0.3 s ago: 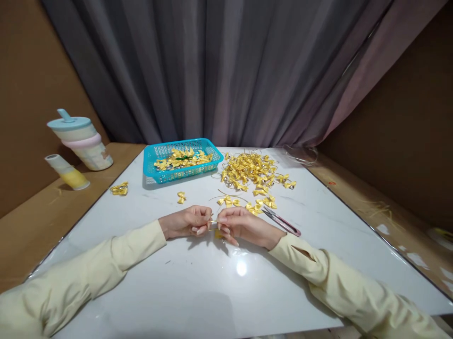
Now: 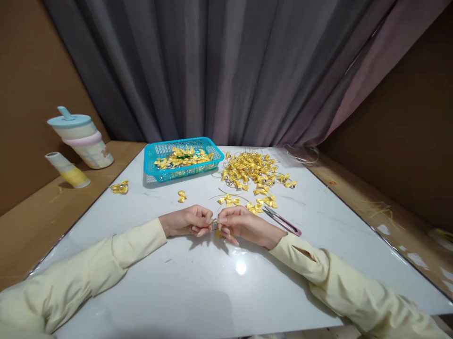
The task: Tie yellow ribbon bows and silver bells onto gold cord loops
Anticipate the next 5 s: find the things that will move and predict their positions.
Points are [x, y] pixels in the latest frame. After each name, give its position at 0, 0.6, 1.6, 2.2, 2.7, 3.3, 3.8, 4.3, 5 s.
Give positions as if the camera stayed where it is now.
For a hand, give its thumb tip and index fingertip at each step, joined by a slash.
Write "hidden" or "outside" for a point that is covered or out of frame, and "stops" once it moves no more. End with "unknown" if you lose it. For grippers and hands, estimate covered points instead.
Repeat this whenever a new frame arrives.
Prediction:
yellow ribbon bow with silver bell: [219, 234] [219, 234] [219, 234] [219, 234] [219, 234] [219, 234] [219, 234] [222, 231] [223, 223]
gold cord loop: [215, 222] [215, 226] [217, 229] [217, 232] [219, 232] [218, 233] [224, 201] [235, 214] [228, 221]
left hand: [211, 223]/[202, 224] [214, 227]/[208, 227] [217, 227]/[212, 233] [217, 230]/[212, 237] [217, 232]/[212, 237] [218, 235]/[212, 240] [224, 202]/[222, 205] [224, 235]/[221, 231] [222, 228]/[220, 232]
right hand: [220, 220]/[221, 226] [220, 223]/[216, 229] [220, 225]/[217, 236] [220, 229]/[219, 239] [222, 232]/[219, 239] [220, 231]/[218, 240] [232, 202]/[225, 208] [242, 209]/[241, 219] [232, 226]/[225, 235]

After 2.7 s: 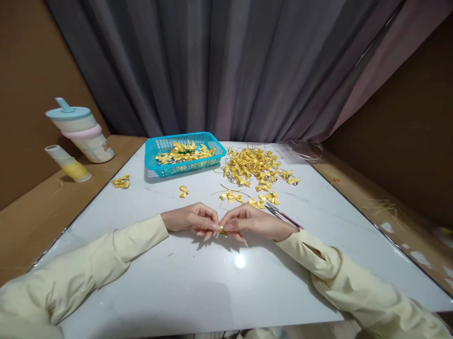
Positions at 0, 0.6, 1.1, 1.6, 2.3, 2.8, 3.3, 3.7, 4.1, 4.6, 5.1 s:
yellow ribbon bow with silver bell: [225, 234] [225, 234] [225, 234] [225, 227] [225, 219] [227, 211] [224, 213] stops
gold cord loop: [221, 228] [220, 228] [227, 196] [238, 210] [230, 217] [224, 225] stops
left hand: [219, 228]/[214, 233] [221, 230]/[215, 235] [227, 197]/[225, 201] [226, 231]/[223, 226] [224, 224]/[222, 227] [229, 218]/[226, 220] [228, 218]/[223, 222] [228, 222]/[224, 225] [227, 217]/[224, 224] stops
right hand: [225, 227]/[221, 234] [222, 227]/[220, 235] [236, 198]/[228, 203] [245, 205]/[244, 215] [234, 222]/[228, 230] [235, 215]/[229, 223] [233, 215]/[234, 225] [233, 216]/[231, 226] [232, 215]/[232, 227] [233, 216]/[227, 220] [232, 215]/[229, 221]

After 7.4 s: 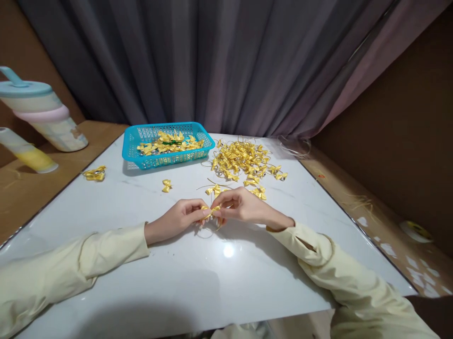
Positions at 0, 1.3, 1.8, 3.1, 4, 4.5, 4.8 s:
yellow ribbon bow with silver bell: [210, 211] [205, 206] [204, 204] [205, 207] stops
gold cord loop: [206, 227] [212, 215] [214, 214] [212, 219] stops
left hand: [213, 210]/[205, 222] [209, 206]/[203, 216] [208, 202]/[203, 213] [208, 205]/[206, 215] stops
right hand: [213, 213]/[212, 215] [218, 210]/[213, 197] [216, 226]/[214, 232] [218, 214]/[216, 223] stops

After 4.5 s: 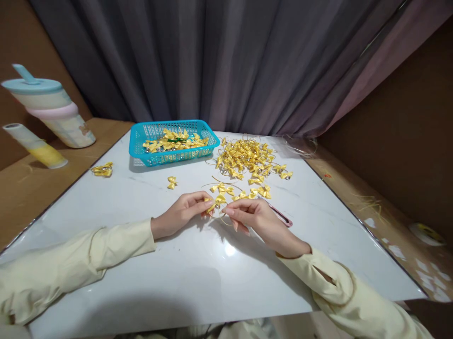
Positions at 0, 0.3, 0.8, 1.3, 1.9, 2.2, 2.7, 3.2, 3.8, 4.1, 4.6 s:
yellow ribbon bow with silver bell: [211, 205] [211, 205] [211, 205] [211, 205] [211, 205] [211, 205] [211, 202] [211, 202] [204, 195] [203, 194] [206, 190]
gold cord loop: [219, 216] [219, 216] [219, 216] [219, 215] [219, 216] [219, 216] [219, 214] [218, 212] [202, 211] [202, 210] [215, 193]
left hand: [214, 202]/[212, 212] [214, 202]/[212, 212] [215, 202]/[212, 212] [214, 202]/[212, 211] [214, 201]/[212, 210] [214, 201]/[212, 210] [213, 200]/[211, 208] [213, 198]/[209, 207] [206, 191]/[206, 198] [206, 190]/[206, 197] [206, 186]/[207, 191]
right hand: [224, 211]/[223, 218] [224, 210]/[224, 219] [224, 211]/[225, 219] [225, 210]/[225, 218] [225, 211]/[226, 219] [225, 209]/[225, 219] [226, 208]/[225, 216] [226, 206]/[226, 216] [232, 207]/[228, 211] [219, 228]/[214, 233] [220, 196]/[224, 204]

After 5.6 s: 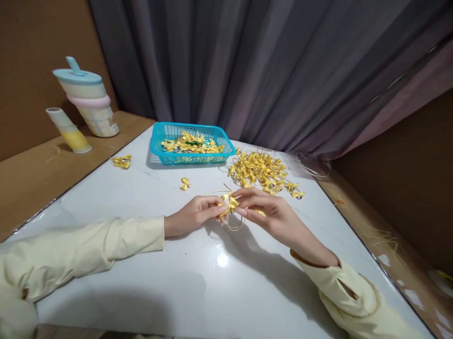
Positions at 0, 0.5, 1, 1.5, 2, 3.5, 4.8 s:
gold cord loop: [234, 221] [235, 225] [238, 229] [238, 232] [238, 232] [237, 232] [236, 228]
right hand: [238, 209]/[233, 213] [236, 211]/[233, 216] [239, 218]/[238, 229] [239, 221]/[238, 230] [242, 222]/[238, 229] [242, 223]/[238, 230] [241, 218]/[237, 225]

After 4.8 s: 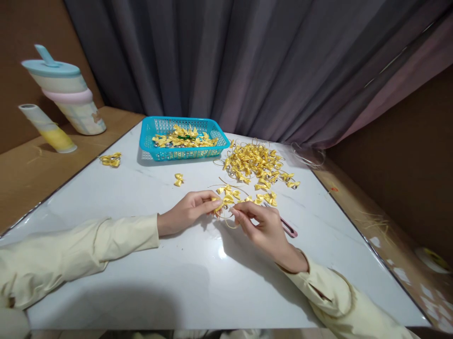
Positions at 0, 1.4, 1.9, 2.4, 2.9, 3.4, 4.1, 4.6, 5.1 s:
gold cord loop: [231, 221] [231, 220] [231, 220] [231, 221] [230, 222] [228, 222] [228, 218] [221, 214] [220, 214]
right hand: [235, 211]/[232, 218] [249, 214]/[235, 218] [247, 214]/[234, 218] [235, 210]/[233, 218] [231, 211]/[232, 219] [234, 211]/[231, 220] [229, 208]/[228, 215] [221, 215]/[229, 213] [219, 214]/[222, 222]

